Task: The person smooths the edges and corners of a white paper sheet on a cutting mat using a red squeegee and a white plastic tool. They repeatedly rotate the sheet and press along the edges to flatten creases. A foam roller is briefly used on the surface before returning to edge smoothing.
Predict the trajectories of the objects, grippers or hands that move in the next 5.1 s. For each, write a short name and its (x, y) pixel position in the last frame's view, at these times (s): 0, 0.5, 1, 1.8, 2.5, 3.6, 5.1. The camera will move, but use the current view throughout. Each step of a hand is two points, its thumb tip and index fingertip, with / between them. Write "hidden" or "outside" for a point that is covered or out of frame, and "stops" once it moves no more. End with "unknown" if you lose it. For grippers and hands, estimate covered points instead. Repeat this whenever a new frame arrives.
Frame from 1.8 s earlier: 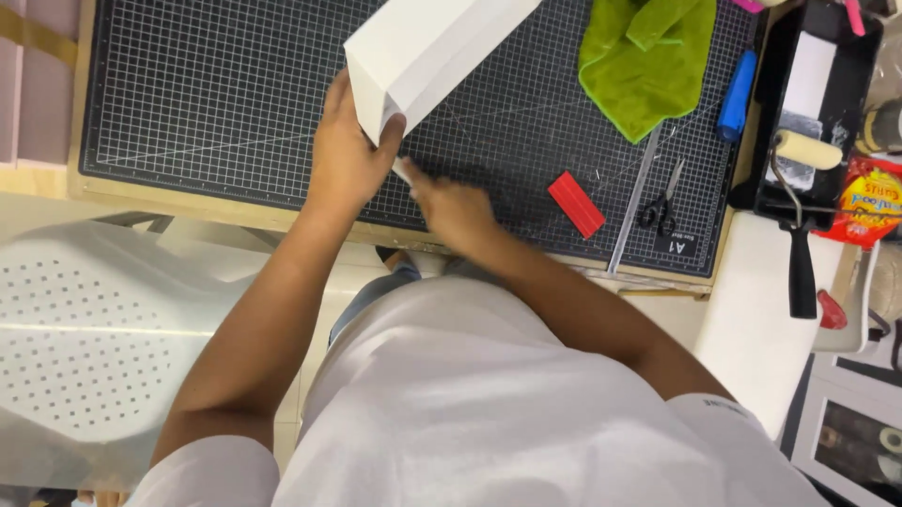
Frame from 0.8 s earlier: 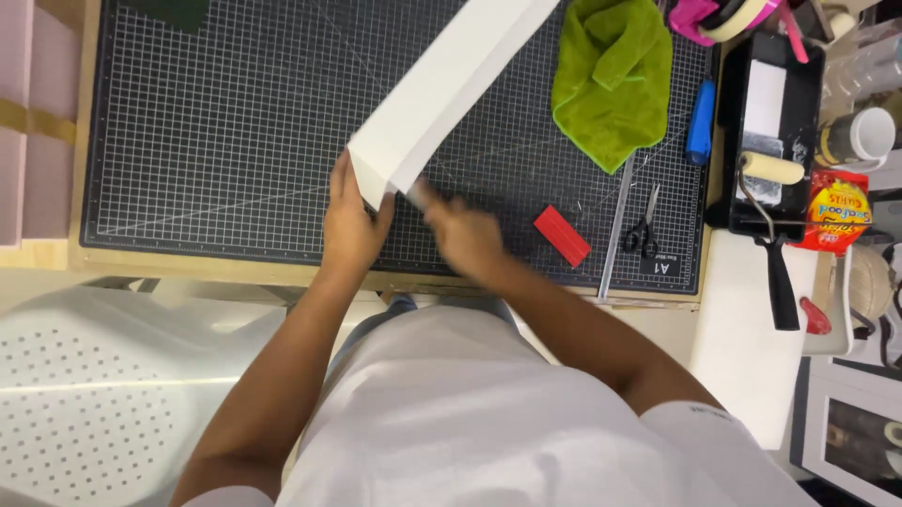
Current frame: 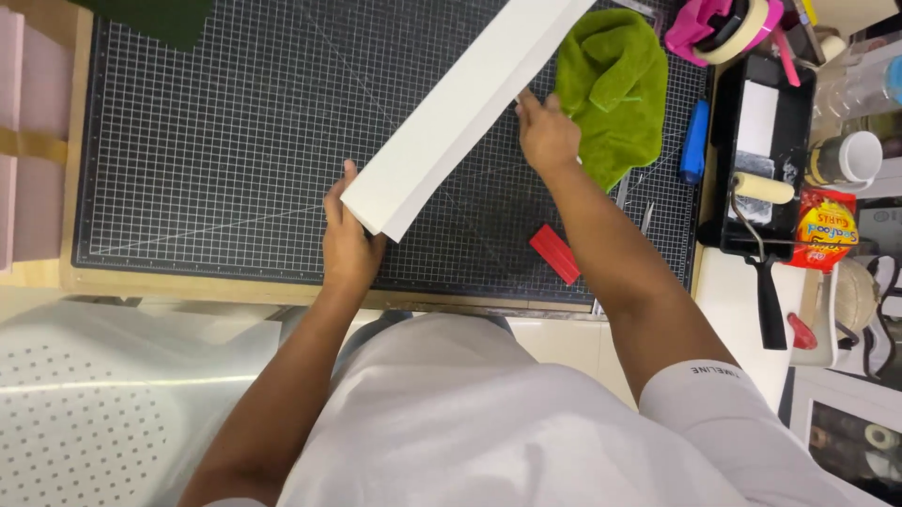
white square paper-covered tray: (462, 110) (460, 109) (453, 108) (464, 118) (326, 82) (353, 110) (360, 119)
white plastic bone folder: (441, 197) (433, 208) (453, 173) (471, 188) (489, 203) (530, 80) (568, 274)
left hand: (379, 228)/(343, 168) (379, 219)/(336, 160) (378, 212)/(341, 158) (378, 221)/(343, 164) (361, 205)/(323, 187) (402, 211)/(387, 166) (390, 247)/(409, 229)
right hand: (519, 107)/(521, 86) (435, 221)/(433, 208) (456, 192)/(457, 190) (510, 116)/(509, 123) (500, 220)/(490, 204) (534, 89)/(527, 73) (570, 294)/(571, 272)

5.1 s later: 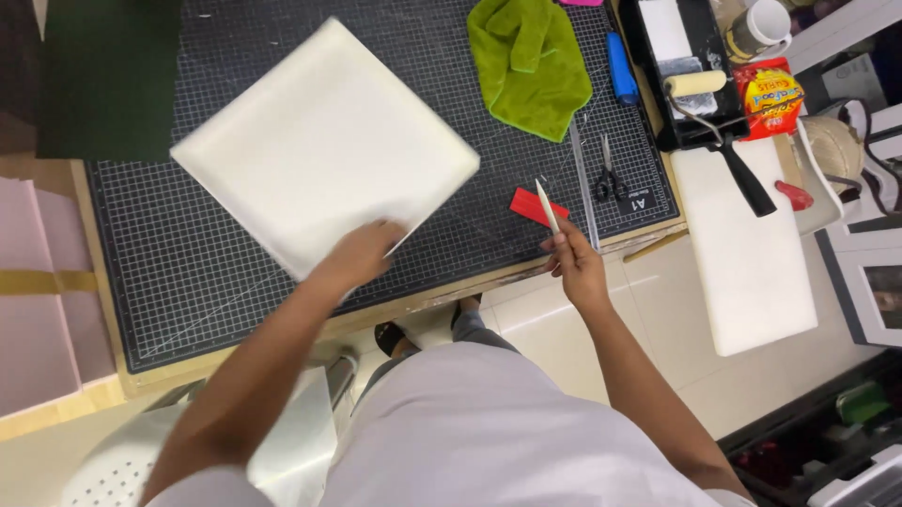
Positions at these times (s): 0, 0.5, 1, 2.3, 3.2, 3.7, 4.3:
white square paper-covered tray: (326, 159) (284, 189) (339, 211) (350, 204) (349, 216) (357, 209) (376, 194)
white plastic bone folder: (552, 220) (568, 171) (542, 173) (517, 233) (581, 159) stops
red squeegee: (537, 210) (537, 210) (537, 210) (537, 210) (537, 210) (525, 212) (571, 173)
left hand: (391, 258)/(402, 237) (305, 211)/(306, 187) (467, 265)/(460, 237) (428, 176)/(435, 176) (445, 150)/(422, 120) (451, 132)/(429, 100) (475, 127)/(452, 95)
right hand: (560, 236)/(555, 217) (561, 175)/(564, 155) (537, 183)/(534, 154) (512, 240)/(498, 239) (468, 228)/(465, 200) (521, 222)/(512, 218) (681, 140)/(709, 125)

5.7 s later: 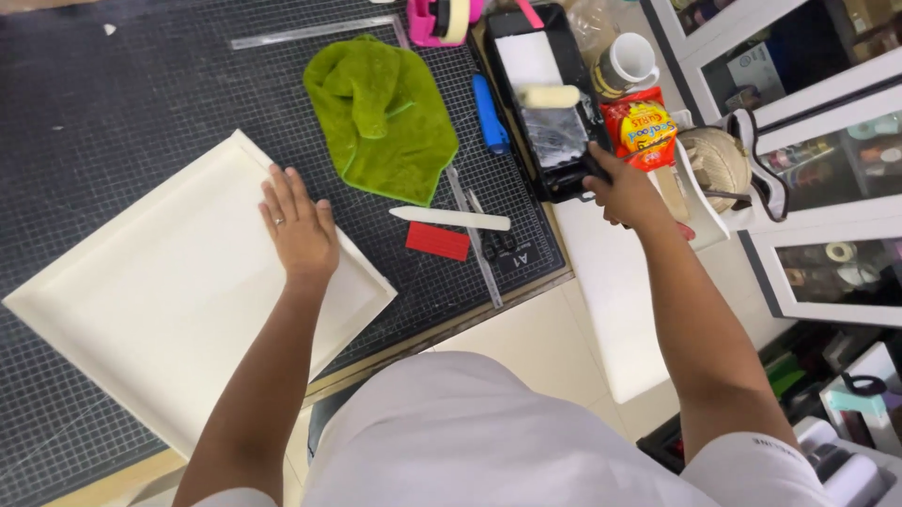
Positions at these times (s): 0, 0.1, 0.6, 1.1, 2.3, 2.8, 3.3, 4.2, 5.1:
white square paper-covered tray: (202, 299) (207, 300) (224, 296) (202, 303) (192, 305) (198, 304) (184, 312) (187, 315) (191, 315)
foam roller with black handle: (598, 152) (604, 153) (405, 288) (315, 215) (322, 215) (358, 268) (387, 296) (444, 331) (477, 333)
left hand: (321, 201)/(291, 170) (325, 201)/(292, 168) (290, 145)/(273, 104) (157, 81)/(220, 98) (131, 73)/(203, 99) (229, 83)/(249, 104) (305, 184)/(316, 190) (325, 213)/(337, 209) (335, 217)/(342, 208)
right hand: (588, 184)/(591, 149) (597, 182)/(609, 150) (440, 333)/(418, 298) (335, 252)/(317, 209) (342, 257)/(322, 213) (380, 309)/(358, 272) (420, 350)/(404, 311) (474, 376)/(456, 338) (508, 379)/(492, 341)

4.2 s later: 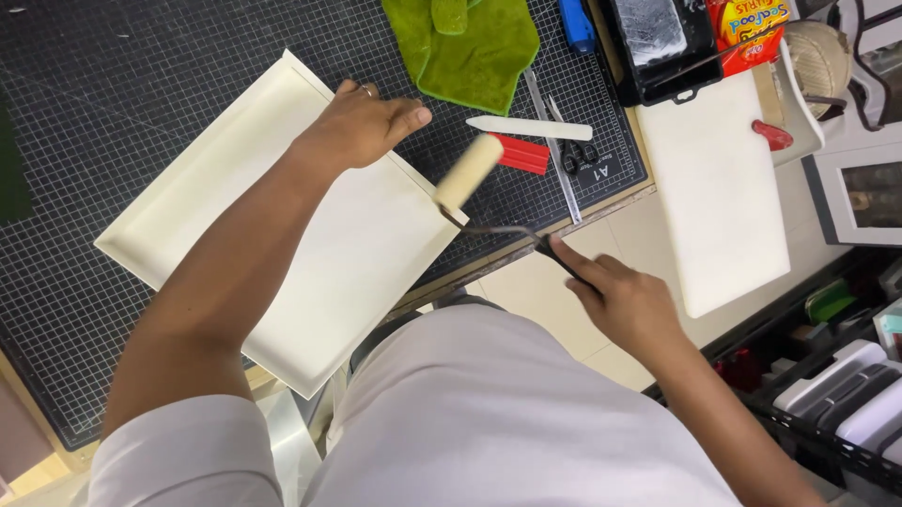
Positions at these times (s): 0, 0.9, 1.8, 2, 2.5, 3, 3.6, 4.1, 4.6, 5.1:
white square paper-covered tray: (289, 225) (290, 226) (290, 223) (290, 223) (288, 232) (287, 237) (286, 233) (284, 252) (285, 252) (259, 247)
red squeegee: (519, 154) (519, 154) (519, 154) (519, 154) (511, 148) (443, 135) (363, 96) (403, 181) (518, 221) (438, 202)
foam roller with black handle: (536, 239) (567, 242) (677, 89) (688, 90) stops
green cloth: (458, 28) (458, 28) (455, 17) (452, 2) (470, 25) stops
left hand: (425, 110)/(423, 112) (432, 115)/(426, 112) (506, 70)/(479, 11) (463, 70)/(483, 22) (391, 106)/(306, 97) (399, 158)/(326, 107) (402, 165)/(336, 135) (431, 247)/(375, 215) (426, 236)/(378, 205) (404, 232)/(356, 199)
right hand: (575, 281)/(559, 242) (608, 284)/(594, 246) (691, 128)/(700, 88) (702, 108)/(727, 69) (507, 161)/(512, 127) (445, 143)/(440, 122) (376, 103)/(362, 83) (416, 188)/(397, 171) (516, 233)/(510, 205) (467, 196)/(434, 201)

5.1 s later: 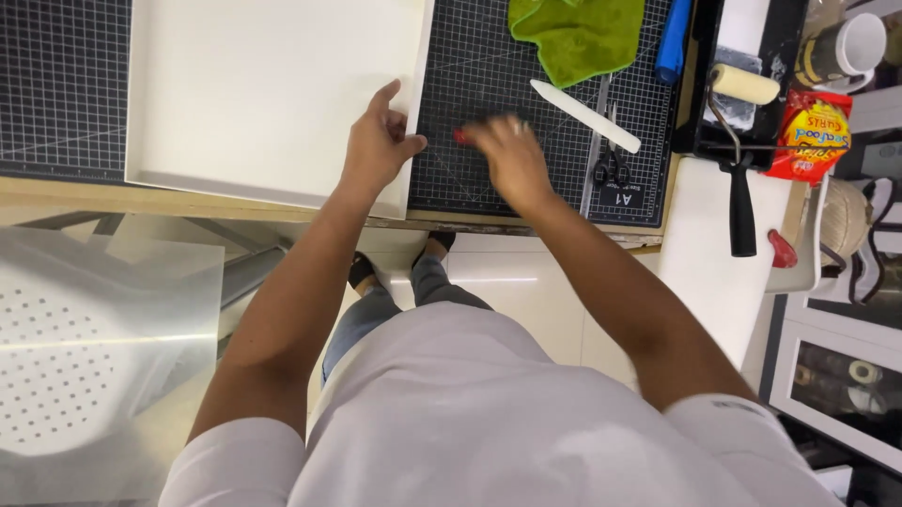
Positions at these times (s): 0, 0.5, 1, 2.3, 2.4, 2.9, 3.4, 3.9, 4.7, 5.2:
white square paper-covered tray: (278, 70) (277, 62) (273, 70) (330, 35) (329, 38) (325, 31) (325, 33) (325, 34) (317, 49) (318, 43)
red squeegee: (468, 135) (474, 163) (414, 188) (599, 176) stops
left hand: (423, 141)/(396, 84) (425, 138)/(399, 86) (425, 139)/(397, 84) (396, 154)/(399, 144) (428, 153)/(425, 154) (441, 144)/(427, 143) (432, 147)/(417, 151) (389, 153)/(375, 163) (328, 164)/(317, 166) (277, 172)/(265, 173)
right hand: (498, 144)/(465, 130) (477, 169)/(471, 141) (426, 193)/(413, 177) (547, 146)/(547, 133) (507, 153)/(502, 145) (469, 135)/(457, 135) (479, 139)/(454, 136) (426, 147)/(414, 146) (341, 158)/(348, 167) (312, 170)/(317, 178)

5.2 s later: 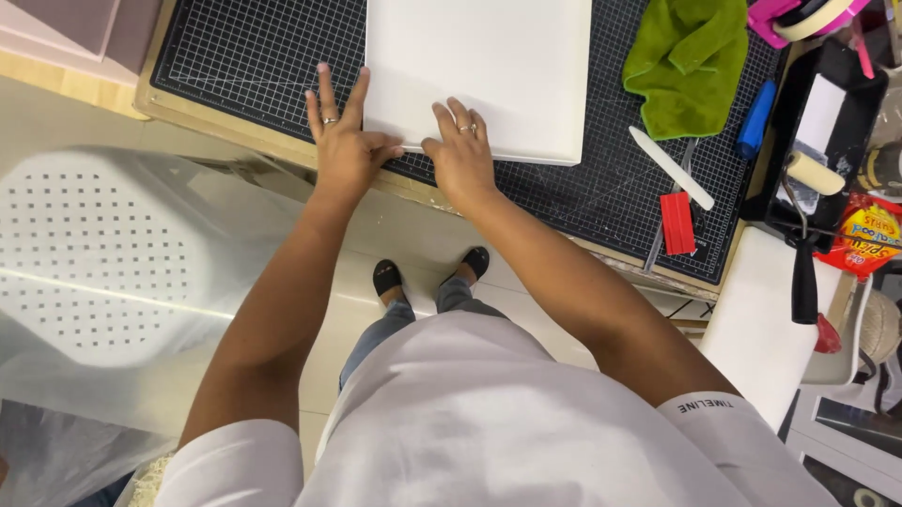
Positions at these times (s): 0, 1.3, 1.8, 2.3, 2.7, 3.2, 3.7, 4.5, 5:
white square paper-covered tray: (479, 48) (480, 42) (479, 33) (530, 19) (529, 43) (528, 49) (468, 59) (464, 63) (457, 64)
white plastic bone folder: (671, 168) (671, 168) (667, 160) (639, 141) (518, 173) (506, 191) (553, 217) (521, 231) (537, 216)
left hand: (408, 145)/(398, 144) (372, 141)/(390, 111) (371, 144)/(390, 108) (487, 158)/(503, 108) (445, 113)/(439, 50) (442, 137)/(474, 91) (525, 196)/(531, 179) (534, 190)/(535, 187) (531, 170)/(535, 175)
right hand: (433, 153)/(434, 161) (563, 163)/(574, 158) (667, 164)/(678, 148) (652, 160)/(656, 151) (522, 182)/(526, 197) (520, 209)/(519, 182) (566, 221)/(541, 240) (535, 228)/(510, 243) (541, 233)/(518, 246)

